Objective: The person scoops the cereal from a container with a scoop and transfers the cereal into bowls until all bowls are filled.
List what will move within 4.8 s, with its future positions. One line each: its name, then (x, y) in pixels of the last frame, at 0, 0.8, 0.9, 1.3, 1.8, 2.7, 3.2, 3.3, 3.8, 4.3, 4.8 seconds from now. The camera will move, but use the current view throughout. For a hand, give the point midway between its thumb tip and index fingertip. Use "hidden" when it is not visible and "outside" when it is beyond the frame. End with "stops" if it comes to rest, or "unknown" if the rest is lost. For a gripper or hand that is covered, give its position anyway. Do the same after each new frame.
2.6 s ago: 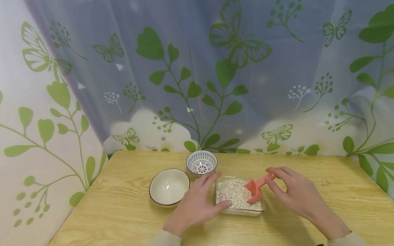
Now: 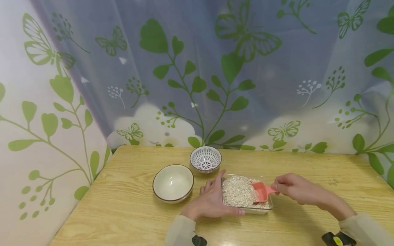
pink plastic scoop: (264, 191) (265, 192) (264, 193) (263, 193) (264, 192) (262, 185) (264, 184) (264, 183) (265, 182) (262, 180) (258, 178)
cream bowl with brown rim: (173, 183) (173, 183) (173, 183) (173, 183) (173, 183) (173, 183) (173, 183) (174, 184) (177, 184) (187, 188) (193, 189)
right hand: (270, 187) (277, 191) (277, 191) (275, 191) (274, 195) (273, 189) (275, 189) (275, 189) (276, 188) (273, 185) (272, 183)

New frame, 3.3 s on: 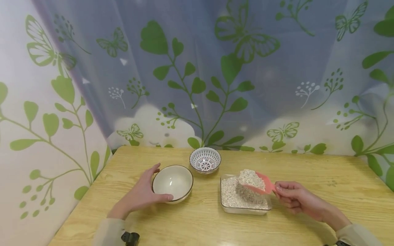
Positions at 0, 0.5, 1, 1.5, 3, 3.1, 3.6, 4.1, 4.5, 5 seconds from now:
pink plastic scoop: (263, 184) (264, 183) (261, 181) (257, 179) (228, 173) (226, 174) (215, 176) (212, 178) stops
cream bowl with brown rim: (173, 184) (177, 185) (186, 188) (192, 190) stops
left hand: (169, 175) (173, 182) (182, 183) (187, 185) stops
right hand: (274, 189) (275, 189) (272, 186) (270, 183) (241, 176) (239, 176) (229, 177) (225, 180) (225, 180) (221, 180)

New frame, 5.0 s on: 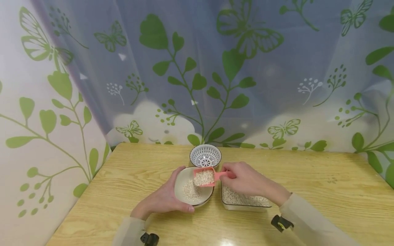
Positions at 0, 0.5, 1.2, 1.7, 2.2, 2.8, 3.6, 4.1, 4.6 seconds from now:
pink plastic scoop: (210, 177) (210, 178) (208, 176) (205, 174) (208, 172) (234, 172) (263, 176) (266, 180) (277, 180)
rectangular glass container of cereal: (246, 193) (246, 193) (246, 193) (246, 193) (246, 193) (246, 193) (246, 193) (247, 192) (258, 192)
left hand: (189, 182) (190, 182) (189, 182) (189, 182) (189, 182) (195, 179) (228, 184) (233, 184) (244, 183)
right hand: (222, 177) (220, 176) (213, 173) (210, 172) (213, 172) (240, 171) (268, 175) (272, 179) (281, 179)

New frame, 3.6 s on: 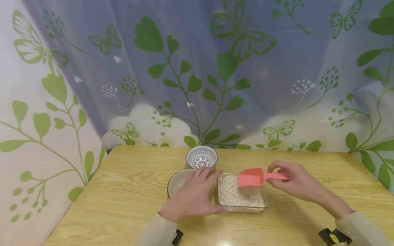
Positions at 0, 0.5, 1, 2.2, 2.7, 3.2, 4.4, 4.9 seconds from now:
pink plastic scoop: (259, 177) (262, 181) (272, 181) (275, 186) (274, 187) (274, 188) (259, 194) (255, 195)
cream bowl with brown rim: (187, 189) (187, 189) (187, 189) (187, 189) (178, 188) (168, 188) stops
rectangular glass container of cereal: (241, 193) (243, 193) (253, 193) (257, 191) (257, 191) (256, 192) (244, 197) (242, 196)
left hand: (223, 185) (229, 185) (240, 184) (240, 182) (223, 180) (237, 185) (228, 189) (226, 187)
right hand: (263, 176) (267, 179) (276, 179) (275, 183) (274, 184) (275, 186) (259, 191) (255, 193)

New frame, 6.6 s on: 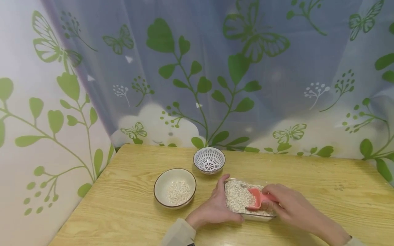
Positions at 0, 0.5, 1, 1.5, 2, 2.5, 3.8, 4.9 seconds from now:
pink plastic scoop: (259, 199) (264, 197) (267, 186) (267, 182) (266, 180) (264, 177) (234, 171) (204, 174)
left hand: (234, 191) (234, 191) (235, 190) (236, 188) (232, 174) (203, 174) (174, 182) (174, 182)
right hand: (258, 196) (266, 194) (272, 186) (272, 183) (272, 181) (270, 178) (242, 172) (212, 176)

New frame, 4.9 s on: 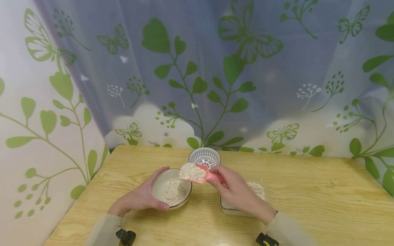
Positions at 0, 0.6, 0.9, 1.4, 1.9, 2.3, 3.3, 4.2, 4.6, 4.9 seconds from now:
pink plastic scoop: (200, 174) (187, 181) (185, 181) (181, 175) (179, 177) (177, 177) (195, 175) (225, 174) (243, 174) (248, 178)
left hand: (170, 182) (170, 182) (170, 182) (170, 182) (171, 181) (170, 181) (174, 181) (192, 183) (206, 183) (214, 184)
right hand: (208, 176) (194, 181) (193, 181) (194, 178) (192, 179) (192, 179) (203, 176) (235, 174) (251, 174) (257, 177)

